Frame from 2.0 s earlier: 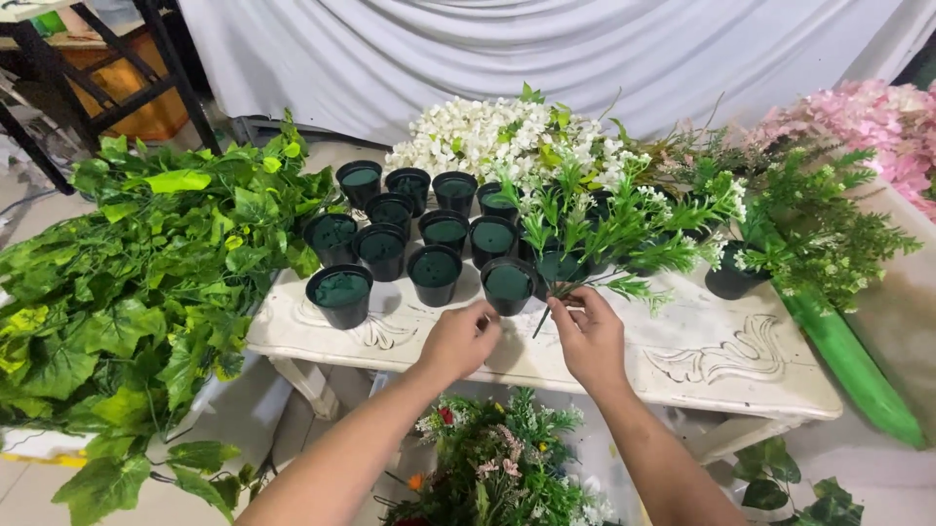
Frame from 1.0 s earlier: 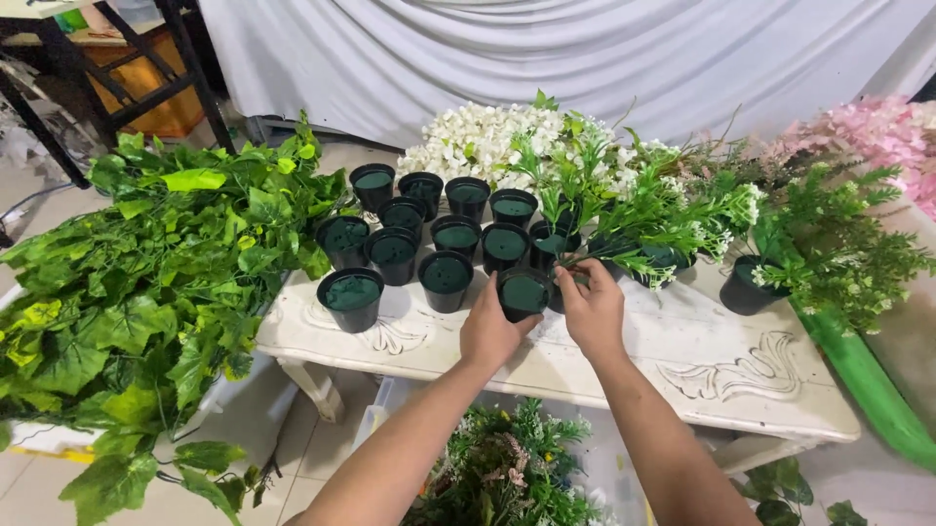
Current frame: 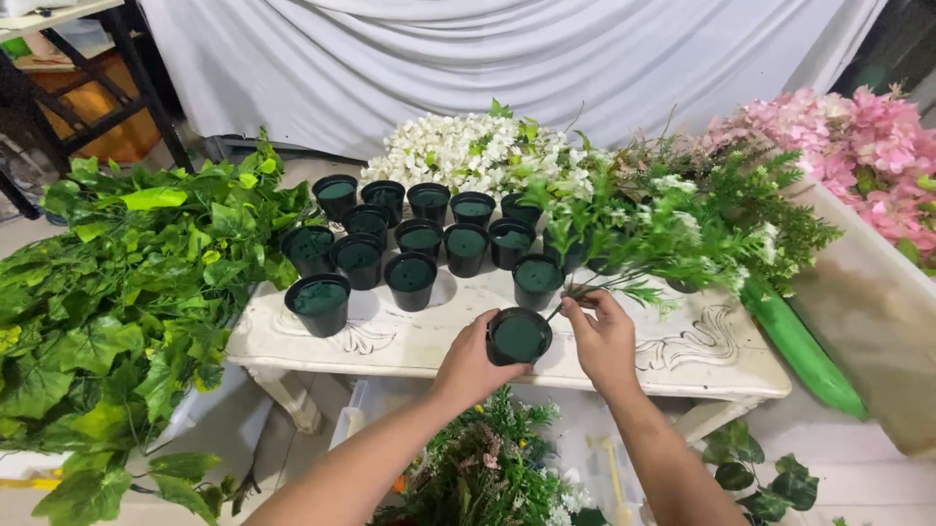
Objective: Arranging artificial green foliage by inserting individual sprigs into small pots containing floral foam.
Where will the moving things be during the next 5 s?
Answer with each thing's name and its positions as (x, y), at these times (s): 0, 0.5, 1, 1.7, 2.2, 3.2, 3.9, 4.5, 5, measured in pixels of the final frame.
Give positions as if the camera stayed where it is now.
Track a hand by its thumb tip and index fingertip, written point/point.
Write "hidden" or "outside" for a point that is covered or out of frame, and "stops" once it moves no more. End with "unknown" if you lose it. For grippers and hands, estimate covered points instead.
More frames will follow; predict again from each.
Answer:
green sprig with tiny white flowers: (643, 234) (619, 243) (599, 242) (598, 245) (589, 238) (599, 232) (582, 222) (574, 222) (567, 227)
left hand: (530, 365)/(493, 312) (534, 370)/(500, 314) (535, 367)/(502, 311) (536, 364)/(504, 313) (534, 365)/(503, 313) (534, 366)/(520, 342) stops
right hand: (568, 301)/(572, 294) (553, 312)/(556, 305) (545, 310)/(546, 303) (544, 309)/(546, 305) (542, 305)/(545, 300) (548, 300)/(551, 296) (543, 293)/(549, 287) (538, 298)/(544, 292) (536, 300)/(543, 294)

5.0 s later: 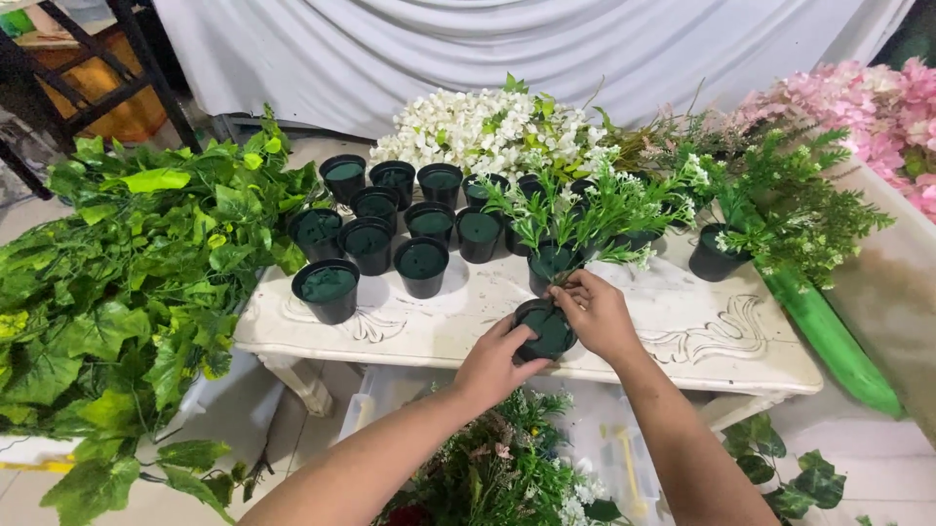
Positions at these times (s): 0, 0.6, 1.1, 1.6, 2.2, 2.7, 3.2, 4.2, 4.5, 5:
green sprig with tiny white flowers: (588, 213) (575, 226) (573, 232) (570, 235) (582, 231) (566, 246) (560, 238) (557, 243) (553, 241) (503, 252)
right hand: (554, 291)/(560, 284) (549, 299)/(554, 296) (547, 303)/(555, 302) (550, 303)/(552, 301) (545, 302)/(549, 302) (543, 304)/(550, 307) (545, 299)/(548, 296) (545, 302)/(549, 302) (546, 299)/(549, 297) (556, 308)/(559, 290)

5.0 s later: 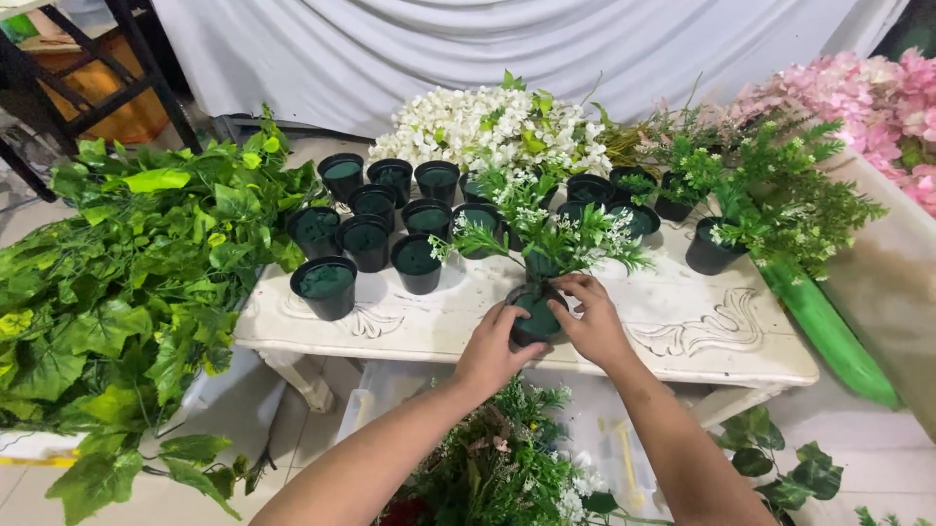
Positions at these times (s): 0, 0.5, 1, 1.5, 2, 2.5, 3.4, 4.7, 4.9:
small black pot with floral foam: (535, 316) (530, 313) (530, 316) (498, 319) (491, 333) (493, 340) (482, 325) (476, 321) (485, 320)
pink daisy sprig: hidden hidden (534, 434) (534, 434) (497, 443) (501, 440) (474, 421) (522, 336) (543, 327)
left hand: (540, 344)/(524, 316) (547, 333)/(510, 291) (541, 331)/(505, 290) (507, 335)/(470, 297) (498, 350)/(461, 309) (502, 358)/(464, 315) (489, 339)/(450, 302) (488, 332)/(447, 302) (498, 334)/(456, 303)
right hand: (551, 303)/(554, 285) (556, 310)/(559, 290) (561, 315)/(573, 295) (500, 420)/(500, 422) (495, 488)/(508, 500) (485, 470)/(514, 470) (480, 437)/(481, 428) (517, 363)/(520, 363) (528, 340)/(537, 346)

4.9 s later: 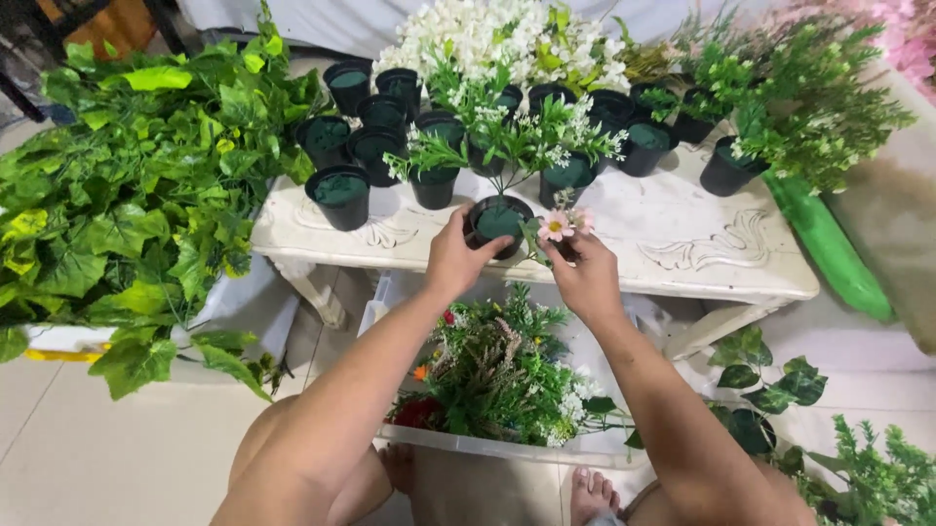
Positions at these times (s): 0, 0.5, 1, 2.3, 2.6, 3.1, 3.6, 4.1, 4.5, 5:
small black pot with floral foam: (499, 226) (518, 225) stops
pink daisy sprig: (559, 228) (587, 188) (584, 196) (563, 205) (556, 207) (557, 205) (562, 201) (555, 205) stops
left hand: (512, 238)/(470, 211) (536, 238)/(493, 203) stops
right hand: (542, 243)/(550, 250) (571, 210)/(575, 213) (569, 206)/(574, 208) (559, 220)/(560, 220) (555, 222)/(557, 219) (556, 214)/(560, 215) (560, 212)/(562, 209) (560, 218)/(563, 219) (560, 225)/(560, 214) (561, 230)/(564, 219)

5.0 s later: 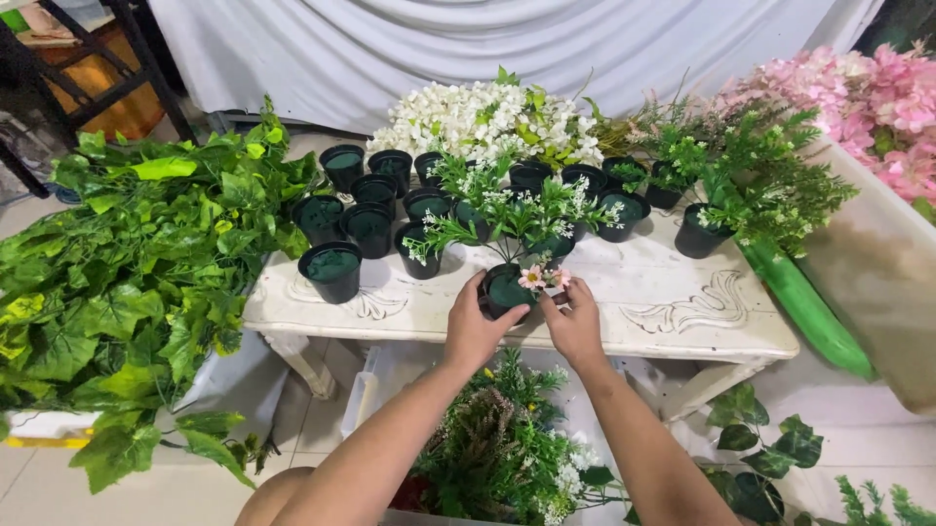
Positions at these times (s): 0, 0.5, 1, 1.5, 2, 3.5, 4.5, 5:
left hand: (527, 305)/(481, 273) (515, 303)/(480, 273) (513, 305)/(478, 274) (513, 306)/(479, 274) (510, 310)/(476, 278) (452, 389)/(432, 367) (425, 428)/(425, 406) (420, 428)/(421, 400)
right hand: (547, 297)/(550, 285) (547, 292)/(545, 290) (547, 293)/(543, 290) (545, 296)/(546, 286) (552, 301)/(553, 291) (468, 429)/(460, 399) (449, 417)/(460, 405) (455, 432)/(467, 418)

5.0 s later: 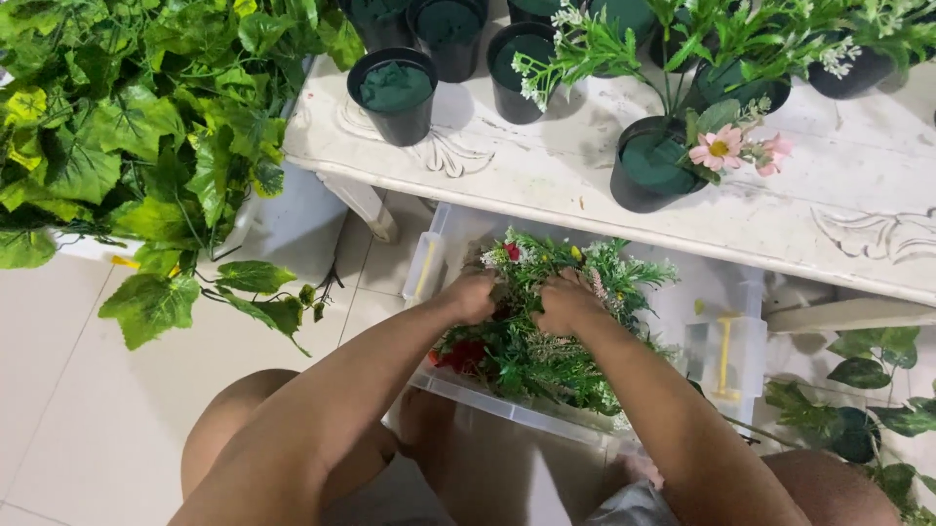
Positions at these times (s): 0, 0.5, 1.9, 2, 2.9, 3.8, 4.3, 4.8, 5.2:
bushy green sprig with pale buds: (524, 285) (530, 286) (550, 281) (544, 274) (592, 259) (671, 244) (737, 165) (838, 146) (860, 122)
left hand: (488, 300)/(491, 268) (495, 311)/(494, 299) (482, 291)/(471, 299) (478, 292)/(467, 294) (554, 306)/(566, 312) (651, 346)/(585, 286) (682, 310)/(671, 305) (638, 272)/(670, 259) (671, 283)/(674, 280)
right hand: (528, 316)/(542, 299) (542, 300)/(548, 305) (603, 303)/(606, 296) (598, 302)/(603, 293) (607, 311)/(608, 295) (665, 336)/(666, 314) (711, 301)/(722, 293) (738, 277)/(744, 293) (755, 252)/(762, 273)

